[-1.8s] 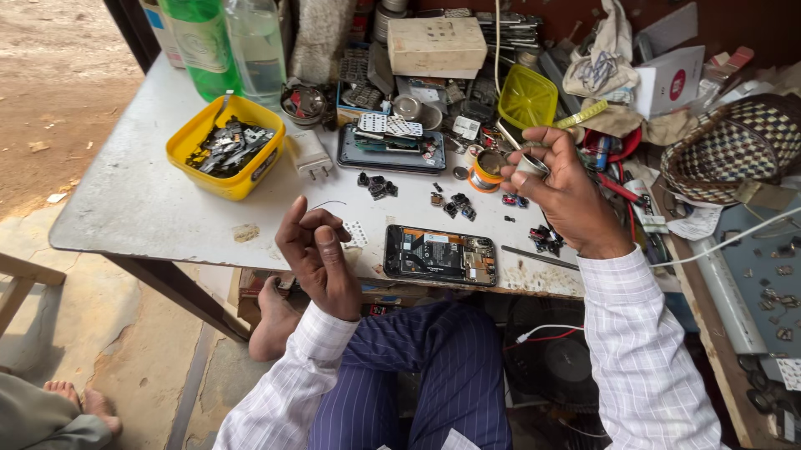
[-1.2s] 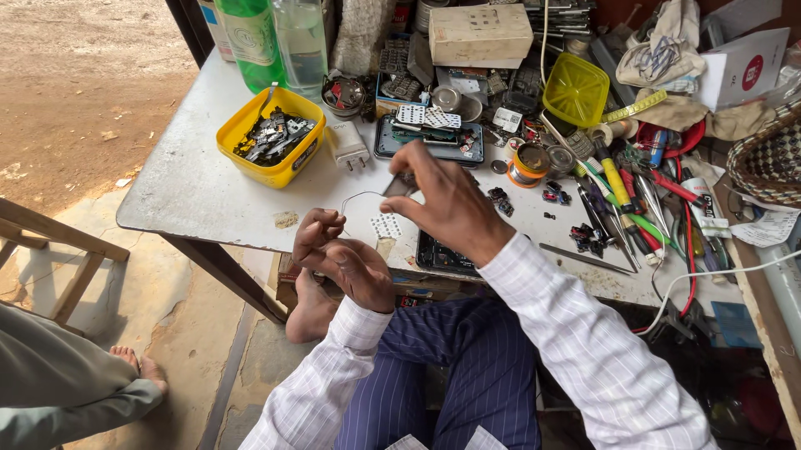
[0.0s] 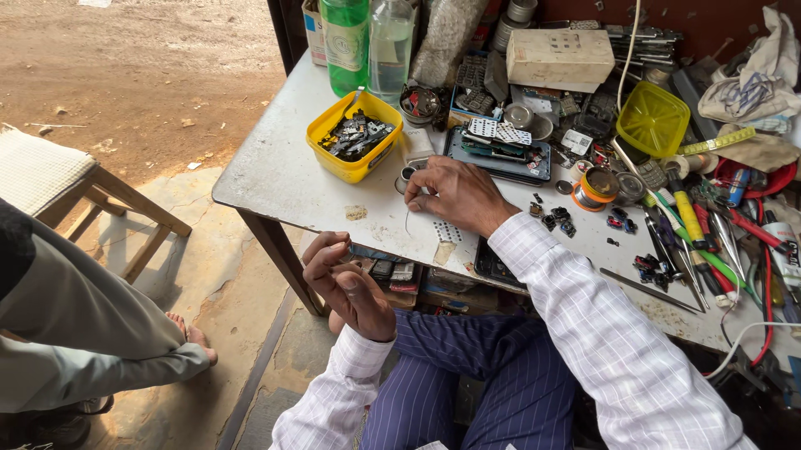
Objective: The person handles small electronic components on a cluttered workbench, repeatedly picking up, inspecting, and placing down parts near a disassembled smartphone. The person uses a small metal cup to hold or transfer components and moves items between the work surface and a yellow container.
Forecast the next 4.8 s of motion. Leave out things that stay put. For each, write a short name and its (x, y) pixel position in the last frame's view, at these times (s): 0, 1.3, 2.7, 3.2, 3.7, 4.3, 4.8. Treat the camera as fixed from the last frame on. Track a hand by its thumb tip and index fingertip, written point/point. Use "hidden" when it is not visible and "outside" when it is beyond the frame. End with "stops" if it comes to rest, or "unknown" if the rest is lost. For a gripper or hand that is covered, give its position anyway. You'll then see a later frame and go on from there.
small metal cup-shaped loupe: (407, 177) (430, 163) stops
bunch of small blue and black camera modules: (652, 270) (652, 270) (652, 270) (652, 270) (652, 270) (652, 270) (707, 236)
left hand: (343, 279)/(339, 248) (450, 211)/(436, 198) (510, 132)/(479, 80) (571, 204)/(558, 194) (499, 162)/(497, 145) (516, 165)/(512, 142) (518, 158)/(518, 142)
right hand: (411, 210)/(415, 200) (527, 299)/(535, 300) (621, 402)/(622, 383) (602, 397)/(645, 357) (665, 374)/(658, 362) (777, 240)/(769, 220) outside

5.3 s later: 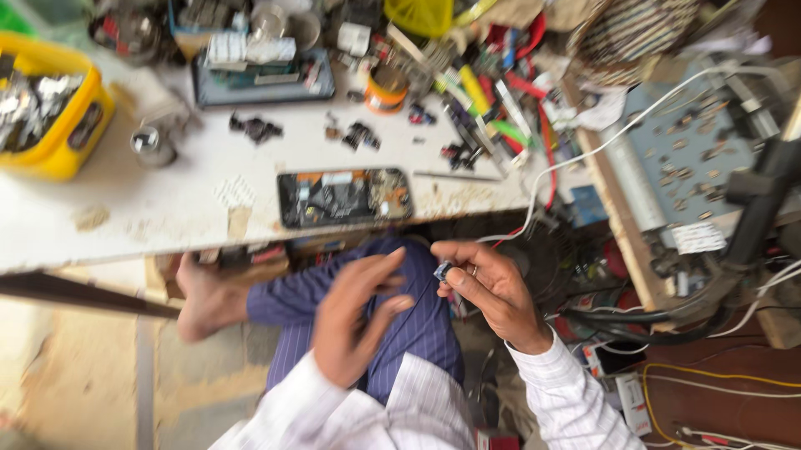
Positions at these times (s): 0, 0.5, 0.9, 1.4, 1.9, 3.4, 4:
bunch of small blue and black camera modules: (443, 270) (421, 291) (423, 292) (418, 294) (415, 293) (396, 304) (402, 311)
small black camera module: hidden hidden hidden hidden hidden (445, 228) (409, 299)
left hand: (400, 306)/(393, 262) (414, 308)/(417, 284) (412, 301)/(414, 284) (405, 301)/(407, 285) (401, 299)/(404, 284) (394, 297)/(398, 287) (403, 313)/(406, 300)
right hand: (454, 276)/(439, 253) (433, 305)/(426, 287) (424, 299)/(428, 272) (416, 299)/(424, 267) (411, 299)/(420, 267) (459, 230)/(454, 214) (419, 305)/(414, 290)

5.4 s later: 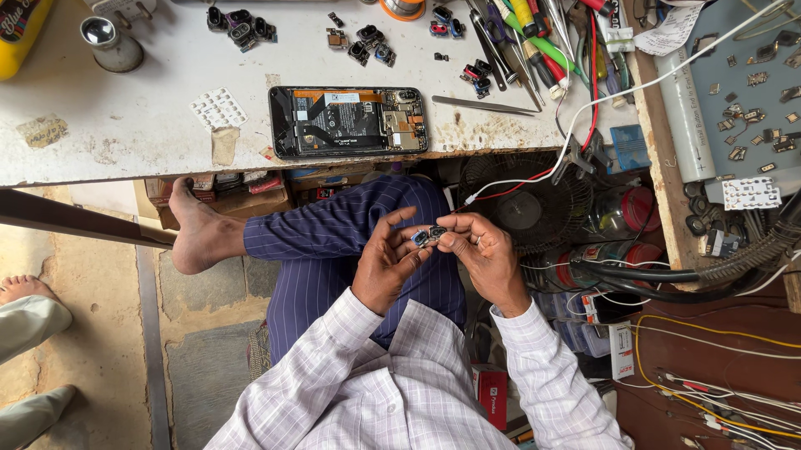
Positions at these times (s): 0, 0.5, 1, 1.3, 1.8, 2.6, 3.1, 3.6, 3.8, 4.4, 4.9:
bunch of small blue and black camera modules: (422, 238) (417, 233) (409, 242) (399, 245) (394, 250) (401, 260) (401, 257) (399, 259) (402, 255) (395, 249) (386, 251)
small red and black camera module: hidden hidden (476, 69) (456, 73) (449, 53) (416, 248) (415, 246) (413, 249) (415, 246) hidden hidden
small black camera module: hidden hidden hidden hidden hidden (464, 79) (464, 79) (464, 79) (464, 79) (464, 79) (437, 159)
left hand: (423, 256)/(414, 211) (420, 242)/(423, 219) (415, 250)/(415, 225) (406, 255)/(409, 228) (402, 261)/(405, 233) (405, 260)/(415, 249) (406, 259)/(414, 251) (404, 259)/(413, 249) (407, 256)/(414, 246) (383, 231)/(407, 233) (401, 250)/(402, 240)
right hand: (444, 237)/(440, 220) (454, 212)/(448, 205) (481, 72)/(484, 48) (461, 76)/(463, 59) (454, 58)/(460, 44) (428, 252)/(421, 237) (428, 246)/(417, 234) (423, 253)/(415, 237) (425, 246)/(416, 232) (441, 189)/(439, 177) (460, 79)/(466, 64)

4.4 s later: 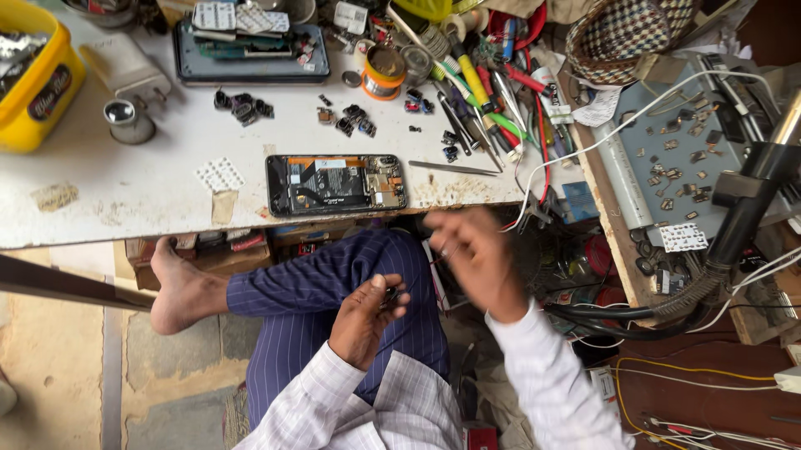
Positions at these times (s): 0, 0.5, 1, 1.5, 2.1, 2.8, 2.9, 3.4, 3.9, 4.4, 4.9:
bunch of small blue and black camera modules: (389, 296) (380, 299) (385, 300) (392, 310) (392, 301) (381, 310) (378, 307) (382, 305) (382, 312) stops
small black camera module: (449, 138) (429, 208) (411, 274) (413, 297) (403, 297) hidden hidden hidden hidden hidden hidden
small blue camera module: (451, 154) (451, 154) (451, 154) (451, 154) (451, 154) (448, 164) (448, 161) (402, 292) (404, 301) (392, 310) hidden
left hand: (377, 279)/(400, 280) (395, 297)/(395, 288) (398, 303)/(400, 290) (406, 311)/(406, 300) (376, 292)/(398, 287) (396, 302)/(401, 299) (398, 302)/(401, 296) (402, 308)/(400, 294) (402, 309)/(400, 301) (339, 286)/(386, 276) (332, 291)/(387, 278)
right hand: (435, 237)/(432, 225) (447, 140)/(451, 127) (417, 278)/(406, 261) (420, 305)/(409, 287) (410, 303)/(402, 284) (454, 164)/(449, 148) (454, 163)/(457, 147) (415, 293)/(409, 279) (413, 301)/(407, 288) (405, 311)/(399, 296) (387, 335)/(372, 296)

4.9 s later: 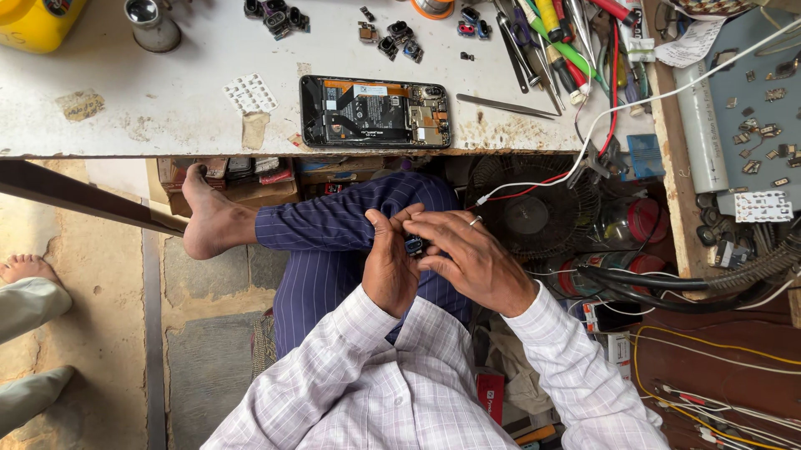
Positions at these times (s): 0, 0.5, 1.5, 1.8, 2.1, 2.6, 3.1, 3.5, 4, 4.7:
bunch of small blue and black camera modules: (414, 245) (443, 181) (510, 35) (504, 33) (504, 33) (502, 31) hidden hidden hidden hidden
small dark camera module: hidden hidden (406, 15) (406, 15) (406, 15) (406, 15) (406, 15) (389, 8) outside (330, 17)
left hand: (367, 217)/(422, 212) (431, 170)/(462, 157) (475, 185)/(474, 150) (395, 168)/(390, 136) (333, 105)/(324, 66) (297, 31)/(289, 17) (278, 20)/(270, 0) (255, 21)/(247, 3) (297, 29)/outside (315, 8)/(320, 6)
right hand: (422, 266)/(411, 223) (485, 214)/(474, 194) (507, 66)/(493, 38) (504, 66)/(492, 36) (503, 57)/(496, 38) (496, 55)/(499, 37) outside outside outside (333, 8)/outside

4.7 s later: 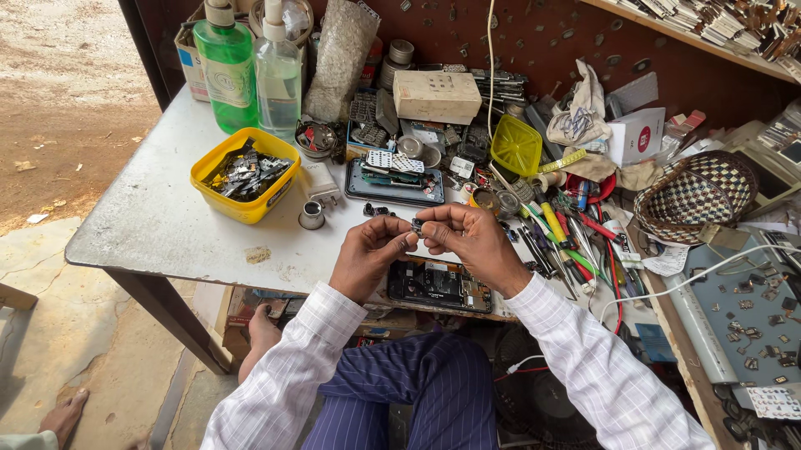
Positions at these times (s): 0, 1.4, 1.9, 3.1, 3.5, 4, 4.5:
small dark camera module: (417, 226) (399, 228) hidden (415, 234) (411, 232) (408, 231) hidden
small black camera module: hidden (459, 230) (464, 221) (426, 231) hidden hidden hidden
small blue and black camera module: (462, 245) (462, 245) (462, 245) (462, 245) (462, 245) (465, 244) (425, 231)
left hand: (423, 228)/(423, 225) (407, 218)/(412, 206) (427, 228)/(430, 220) (437, 234)/(433, 207) (426, 233)/(428, 217) (426, 230)/(426, 213) (438, 233)/(439, 225)
right hand: (429, 226)/(421, 218) (457, 220)/(453, 206) (459, 222)/(464, 214) (430, 229)/(421, 218) (470, 218)/(466, 208) (466, 240)/(470, 231) (440, 230)/(433, 220)

